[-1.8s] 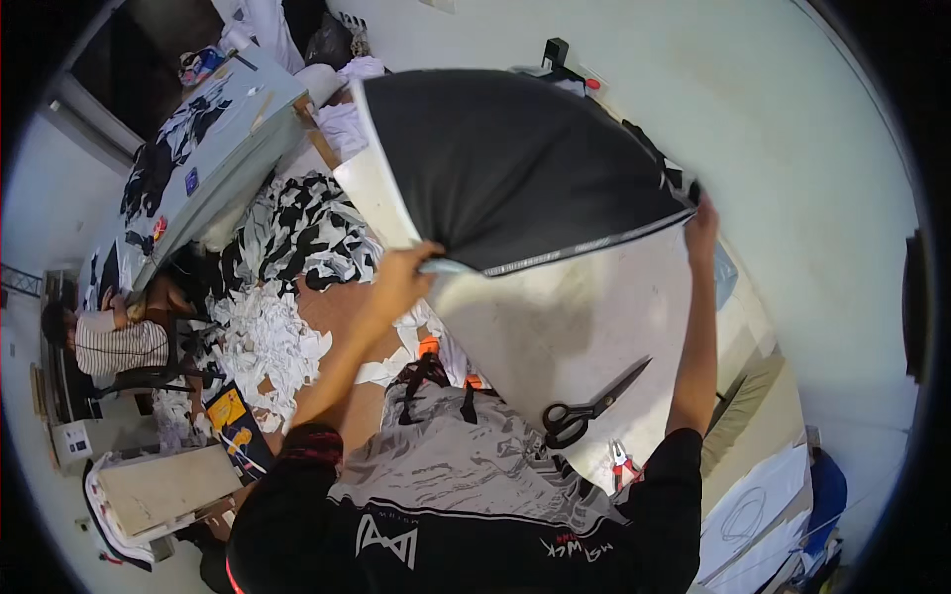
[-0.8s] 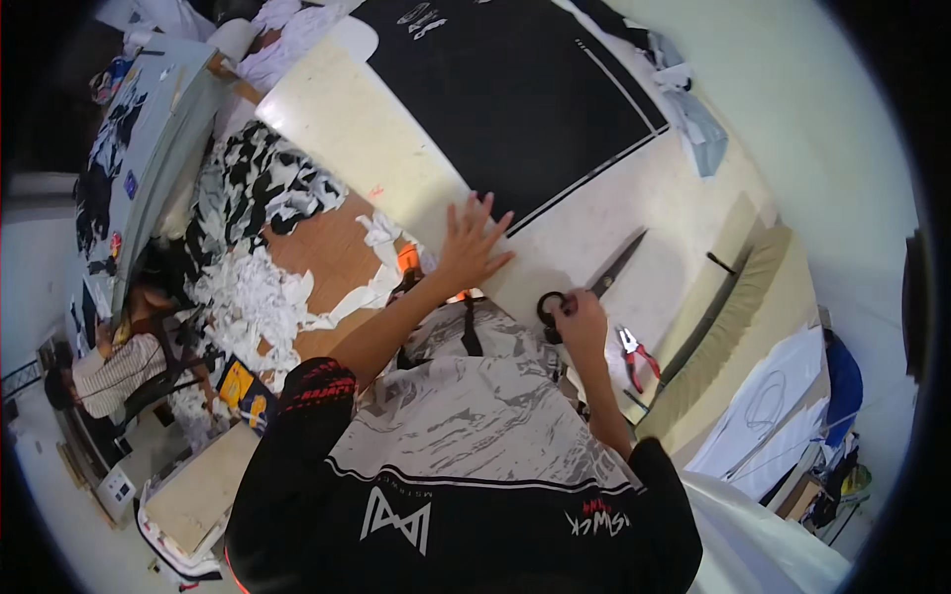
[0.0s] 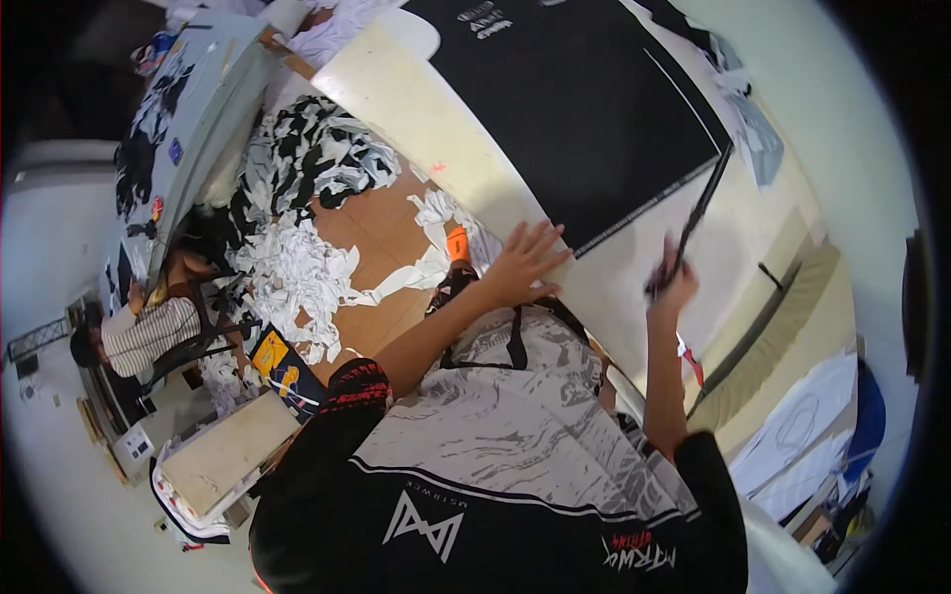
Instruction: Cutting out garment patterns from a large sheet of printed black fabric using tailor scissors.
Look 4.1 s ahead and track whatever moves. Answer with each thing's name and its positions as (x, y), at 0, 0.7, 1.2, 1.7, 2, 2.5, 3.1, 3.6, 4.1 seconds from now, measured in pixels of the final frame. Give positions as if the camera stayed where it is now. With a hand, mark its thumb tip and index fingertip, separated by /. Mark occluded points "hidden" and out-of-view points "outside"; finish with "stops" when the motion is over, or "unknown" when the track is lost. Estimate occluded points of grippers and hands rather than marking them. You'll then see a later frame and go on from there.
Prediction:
large black tailor scissors: (687, 235) (632, 314) (608, 322) (602, 319) (604, 321) (598, 314) (589, 290) (577, 266) (570, 245)
left hand: (559, 290)/(571, 250) (553, 291)/(568, 263) (550, 290)/(565, 262) (548, 289)/(564, 261) (548, 291)/(564, 263) (549, 291)/(564, 264) (554, 295)/(567, 270) (556, 297)/(570, 271) (562, 304)/(576, 276)
right hand: (676, 251)/(660, 248) (638, 360)/(648, 368) (614, 367)/(621, 375) (607, 368)/(619, 375) (606, 370)/(618, 377) (600, 359)/(609, 370) (594, 334)/(605, 347) (584, 312)/(599, 327) (577, 291)/(594, 304)

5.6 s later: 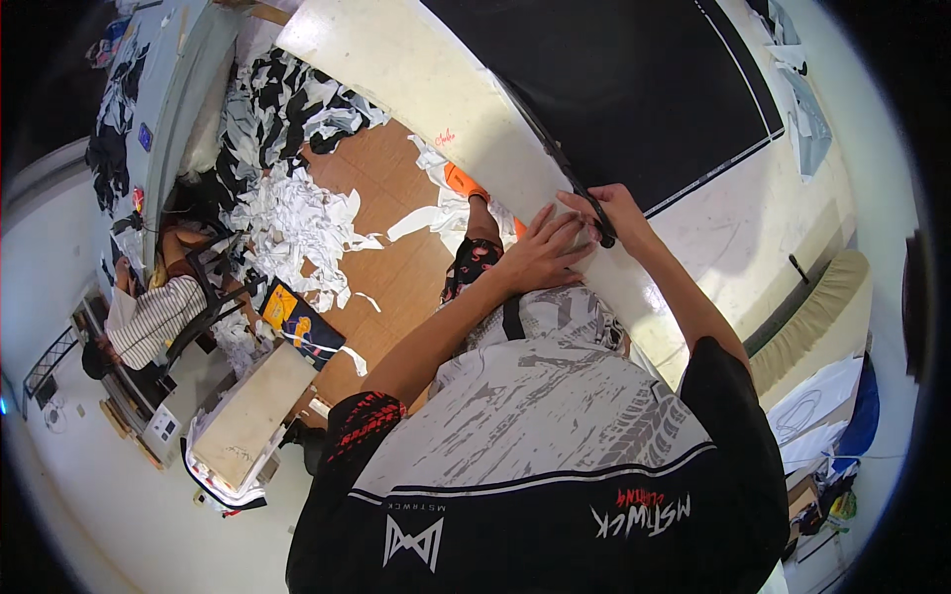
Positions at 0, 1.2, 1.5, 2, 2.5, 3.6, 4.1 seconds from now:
black printed shirt fabric panel: (617, 77) (627, 61) (646, 90) (663, 114) (675, 133) (668, 114) (662, 105)
large black tailor scissors: (554, 151) (559, 161) (582, 196) (593, 210) (595, 201) (571, 145) (680, 236)
left hand: (579, 280)/(594, 248) (488, 67)/(495, 75) (516, 101)/(523, 108) (538, 123)/(542, 131) (551, 142)/(555, 150) (555, 150)/(558, 159) (492, 118)/(496, 127)
right hand: (562, 197)/(582, 217) (568, 201)/(588, 229) (584, 244)/(601, 263) (591, 259)/(608, 276) (594, 252)/(614, 272) (575, 194)/(596, 214) (652, 280)/(668, 280)

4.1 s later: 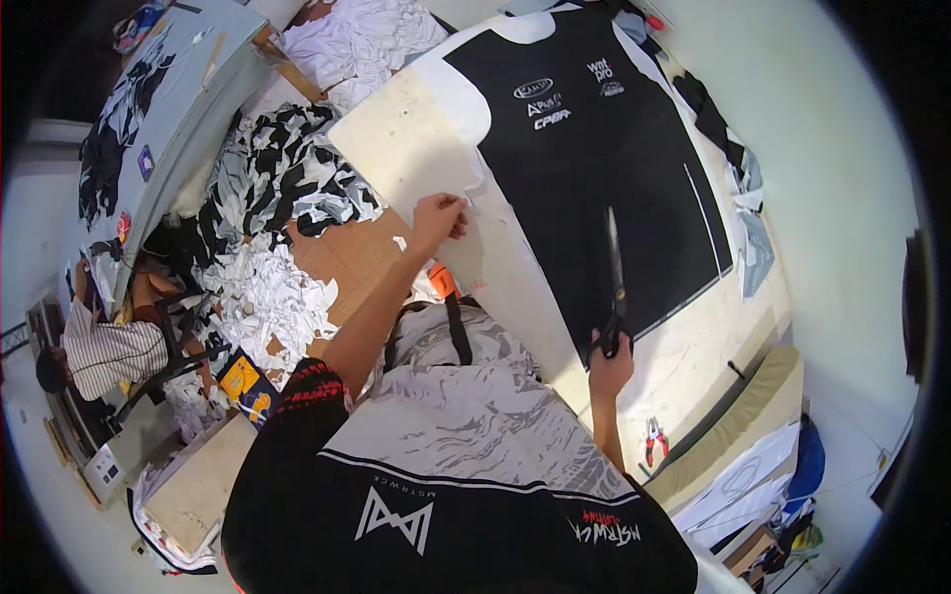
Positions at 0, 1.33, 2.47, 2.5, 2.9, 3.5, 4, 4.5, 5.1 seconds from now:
black printed shirt fabric panel: (594, 181) (625, 263) stops
large black tailor scissors: (618, 294) (508, 324) (532, 327) (533, 325) (529, 289) (536, 287) (529, 255) (526, 224) (522, 204)
left hand: (462, 198)/(465, 207) (507, 216)/(501, 163) (526, 230)/(516, 177) (531, 234)/(519, 180) (515, 231)/(495, 169) (486, 224)/(464, 158) (468, 222)/(437, 153) (463, 218)/(418, 149) (467, 224)/(437, 152)
right hand: (596, 335)/(611, 335) (482, 346)/(481, 357) (509, 356)/(511, 369) (510, 357)/(512, 371) (507, 326)/(511, 342) (527, 332)/(537, 342) (529, 297)/(546, 306) (534, 264)/(553, 271) (533, 242)/(556, 246)

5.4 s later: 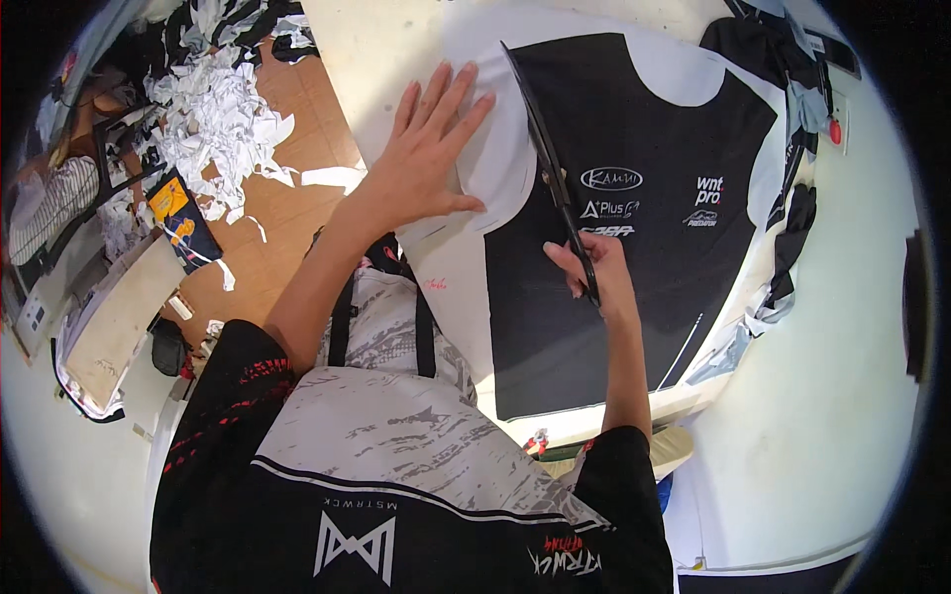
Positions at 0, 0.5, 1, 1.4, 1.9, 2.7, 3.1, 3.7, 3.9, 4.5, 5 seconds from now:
black printed shirt fabric panel: (639, 249) (639, 249) (646, 299) (598, 394) (586, 427) stops
large black tailor scissors: (556, 184) (548, 124) (591, 382) (533, 416) (409, 334) (442, 316) (439, 314) (457, 314) (458, 312) (476, 317) (474, 312)
left hand: (478, 204)/(496, 95) (482, 208)/(500, 100) (492, 125)/(513, 79) (485, 217)/(531, 209) (453, 260)/(481, 268) (458, 280)/(479, 288) (457, 280)/(476, 287) (452, 283)/(475, 295) stops
right hand: (545, 247)/(565, 265) (528, 192)/(552, 225) (564, 373)/(562, 384) (516, 416)/(506, 412) (376, 366)/(370, 370) (398, 342)/(386, 343) (395, 337)/(383, 354) (418, 331)/(402, 344) (415, 332)/(400, 347) (445, 329)/(422, 339) (436, 328)/(417, 342)

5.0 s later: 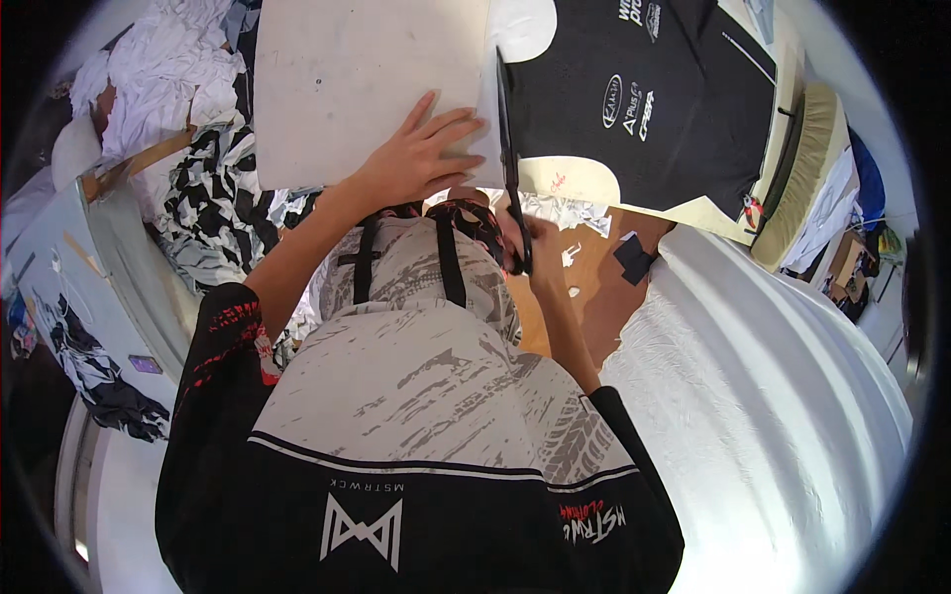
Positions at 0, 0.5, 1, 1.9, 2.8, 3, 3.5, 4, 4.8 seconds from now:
black printed shirt fabric panel: (672, 98) (698, 100) (642, 106) (653, 22) (617, 95) stops
large black tailor scissors: (510, 166) (585, 262) (614, 250) (758, 64) (580, 265) (576, 246) (578, 239) (584, 248) (597, 229)
left hand: (461, 177)/(479, 162) (555, 132)/(585, 103) (536, 134)/(551, 80) outside (560, 191)/(583, 179) (560, 193)/(582, 183) (555, 193)/(581, 184) (558, 194)/(576, 181) (528, 211)/(546, 197)
right hand: (497, 216)/(507, 243) (567, 295)/(549, 313) (560, 266)/(554, 267) (733, 72)/(730, 92) (566, 306)/(558, 312) (558, 288)/(552, 294) (557, 278)/(550, 290) (570, 289)/(574, 310) (598, 284)/(611, 298)

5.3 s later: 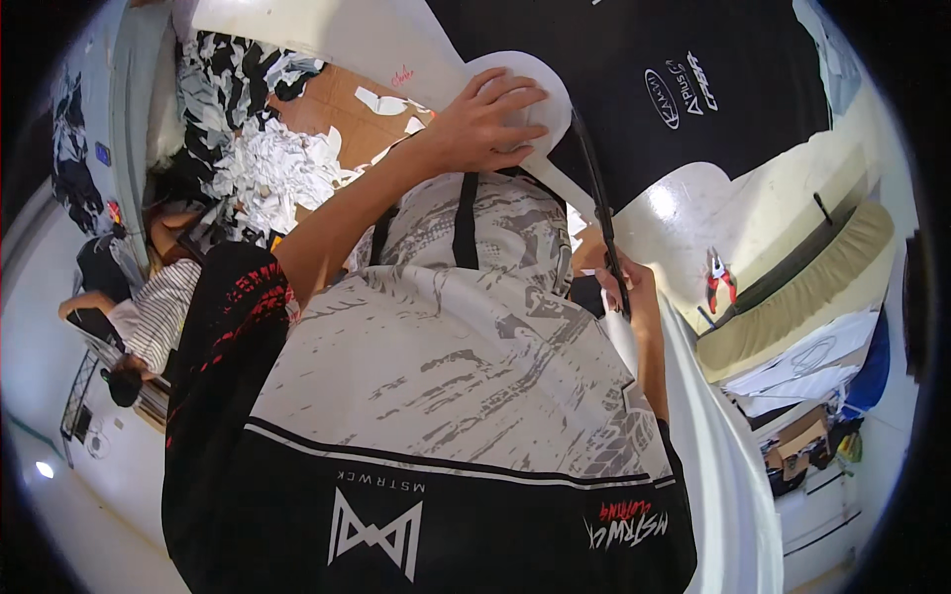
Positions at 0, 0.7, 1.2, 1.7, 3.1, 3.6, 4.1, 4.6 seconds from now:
black printed shirt fabric panel: (684, 62) (684, 62) (684, 62) (684, 62) (684, 62) (684, 62) (679, 3) (705, 27)
large black tailor scissors: (603, 215) (613, 173) (629, 156) (613, 119) (567, 35) (600, 141) (546, 136) (556, 141)
left hand: (525, 148)/(538, 134) (519, 153)/(532, 142) (516, 143)/(530, 107) (499, 141)/(514, 115) (481, 147)/(482, 129) (479, 135)/(477, 118) (492, 48)/(499, 63) (509, 58)/(514, 66)
right hand: (594, 268)/(607, 278) (612, 226)/(631, 244) (641, 212)/(664, 222) (639, 175)/(664, 181) (634, 56)/(668, 39) (627, 192)/(650, 215) (543, 194)/(554, 210) (546, 194)/(558, 212)

